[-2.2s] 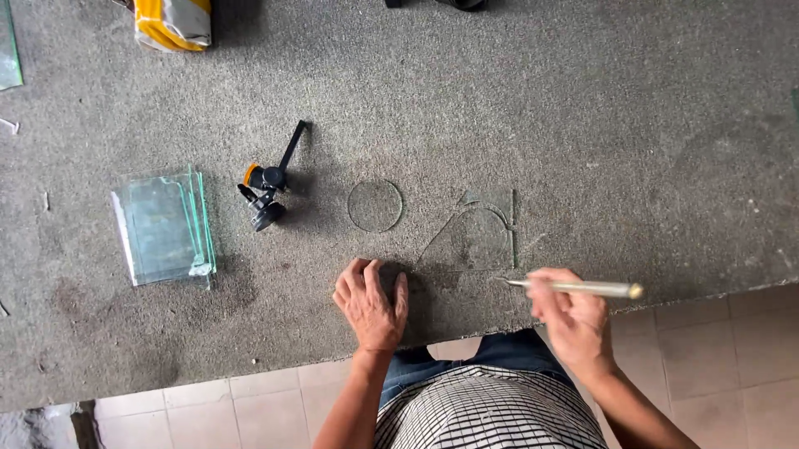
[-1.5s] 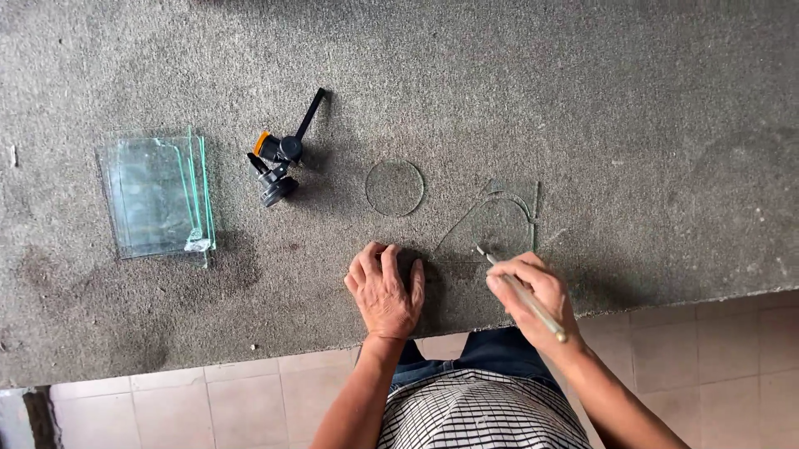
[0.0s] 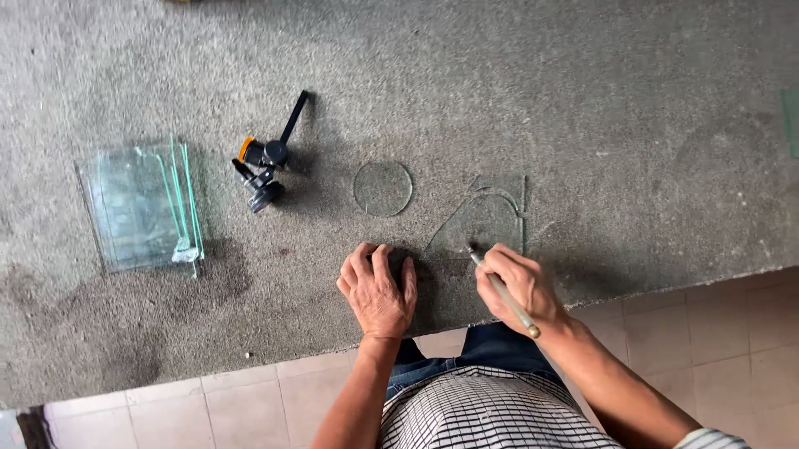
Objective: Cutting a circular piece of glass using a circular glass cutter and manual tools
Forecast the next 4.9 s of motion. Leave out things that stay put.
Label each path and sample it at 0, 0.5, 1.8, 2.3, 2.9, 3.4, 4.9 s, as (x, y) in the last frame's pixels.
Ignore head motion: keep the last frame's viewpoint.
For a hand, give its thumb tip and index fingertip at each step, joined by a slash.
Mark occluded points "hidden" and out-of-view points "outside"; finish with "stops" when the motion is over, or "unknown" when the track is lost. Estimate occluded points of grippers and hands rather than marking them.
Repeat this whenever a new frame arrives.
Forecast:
pen-style glass cutter: (504, 292) (615, 313) (642, 215) (615, 207) (629, 217) (644, 190) (607, 160)
glass piece with scored circle: (483, 226) (494, 220) (517, 221) (521, 223) (507, 220) (484, 248) (457, 273)
triangular glass offcut: hidden hidden hidden (565, 237) (603, 254) (603, 254) (584, 256)
left hand: (409, 263)/(388, 250) (469, 220)/(477, 198) (505, 231)/(497, 241) (510, 228)/(499, 238) (492, 228)/(487, 238) (475, 259)/(465, 275) outside
right hand: (480, 270)/(489, 282) (575, 298)/(567, 295) (642, 208)/(620, 203) (625, 192)/(594, 196) (633, 207)/(608, 209) (631, 180)/(620, 206) (557, 247)/(613, 267)

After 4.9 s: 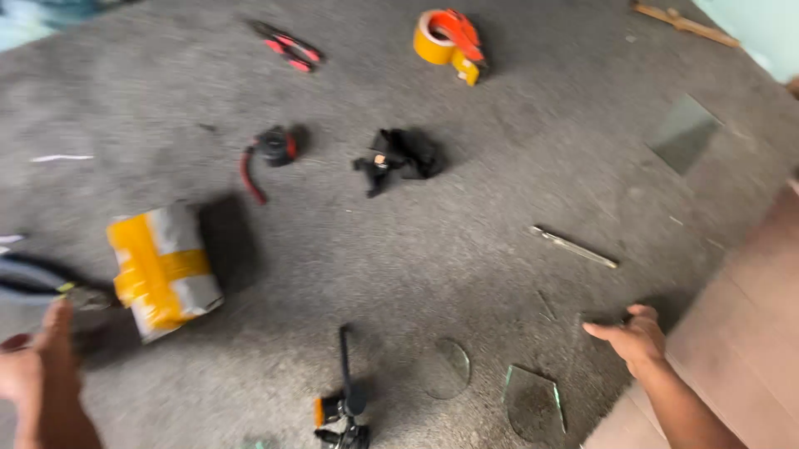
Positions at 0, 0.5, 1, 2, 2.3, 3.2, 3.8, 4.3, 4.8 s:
blue-handled pliers: (50, 286) (50, 337) (49, 415) outside outside outside outside outside outside
glass piece with scored circle: (533, 403) (533, 403) (533, 403) (533, 403) (533, 403) (530, 388) (567, 408) (557, 400) (557, 398)
curved glass corner offcut: (539, 307) (539, 307) (531, 323) hidden hidden hidden hidden hidden hidden
triangular glass offcut: (604, 321) (555, 310) (538, 322) (679, 442) (549, 342) stops
right hand: (580, 324)/(627, 313) (540, 332)/(545, 328) (526, 329)/(533, 312) outside outside/(704, 448) outside outside outside outside

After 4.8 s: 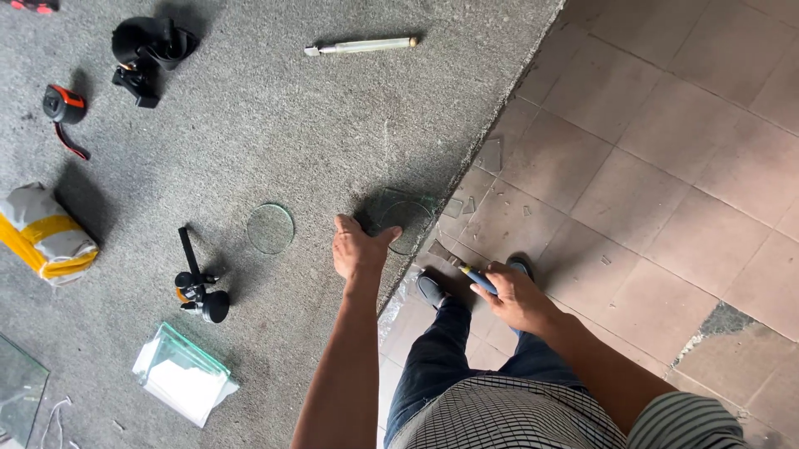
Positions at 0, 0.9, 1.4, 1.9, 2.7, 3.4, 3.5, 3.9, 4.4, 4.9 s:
blue-handled pliers: (467, 269) (483, 254) (452, 271) (472, 258) (472, 251) (512, 268) (513, 268) (488, 274) (459, 267) (466, 267)
left hand: (402, 235)/(357, 231) (408, 229)/(379, 230) (401, 221)/(370, 206) (406, 224)/(360, 214) (405, 222)/(359, 214) (421, 233)/(374, 234) (421, 231)/(373, 230) (399, 228)/(384, 210) (401, 229)/(360, 207) (401, 228)/(362, 208)
right hand: (474, 284)/(477, 280) (496, 272)/(499, 268) (466, 286)/(478, 288) (486, 275)/(494, 275) (489, 266)/(495, 263) (522, 283)/(532, 278) (524, 287)/(534, 280) (497, 292)/(505, 286) (475, 286)/(481, 282) (477, 284)/(484, 278)

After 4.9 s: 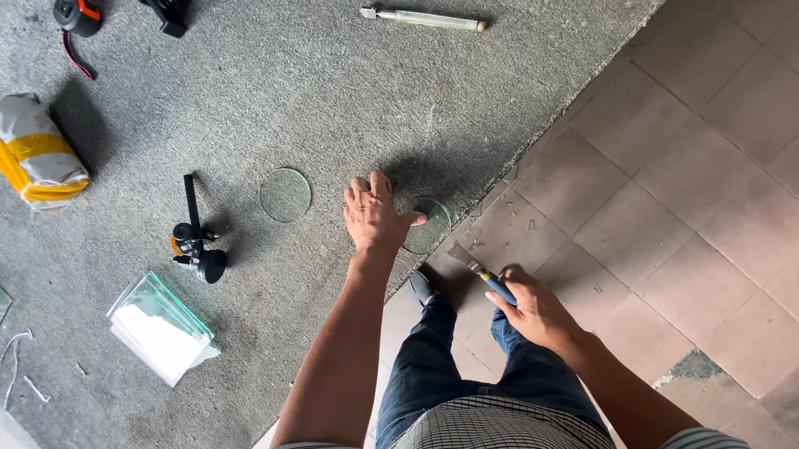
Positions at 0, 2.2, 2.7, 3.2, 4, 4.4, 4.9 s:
black circle cutter with orange cap: (195, 238) (195, 238) (195, 238) (195, 238) (395, 65) (393, 124) (407, 132)
blue-handled pliers: (486, 274) hidden hidden hidden outside stops
glass piece with scored circle: (424, 226) (268, 192) stops
square glass sheet: (161, 329) (161, 331) (119, 385) (220, 290) (386, 135) (362, 128) (362, 128)
left hand: (422, 221)/(386, 192) (162, 321)/(140, 360) (123, 400)/(126, 411) unknown

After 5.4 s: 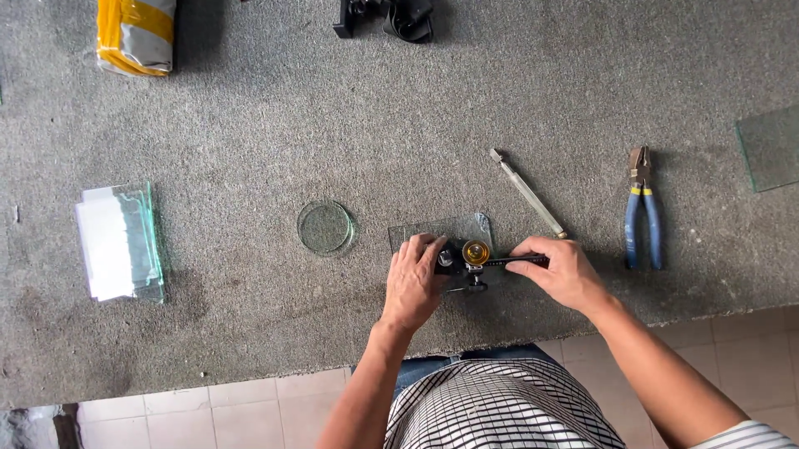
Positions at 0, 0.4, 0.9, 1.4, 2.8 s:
black circle cutter with orange cap: (469, 259) (467, 253) (432, 262) hidden (449, 260)
left hand: (447, 281)/(443, 240) (452, 274)/(440, 236) (449, 278)/(438, 258) (425, 255)/(424, 255) (444, 280)/(433, 241)
right hand: (511, 264)/(511, 257) (512, 251)/(516, 241) (405, 252)/(397, 240) (395, 229)/(390, 223) (489, 256)/(494, 245)

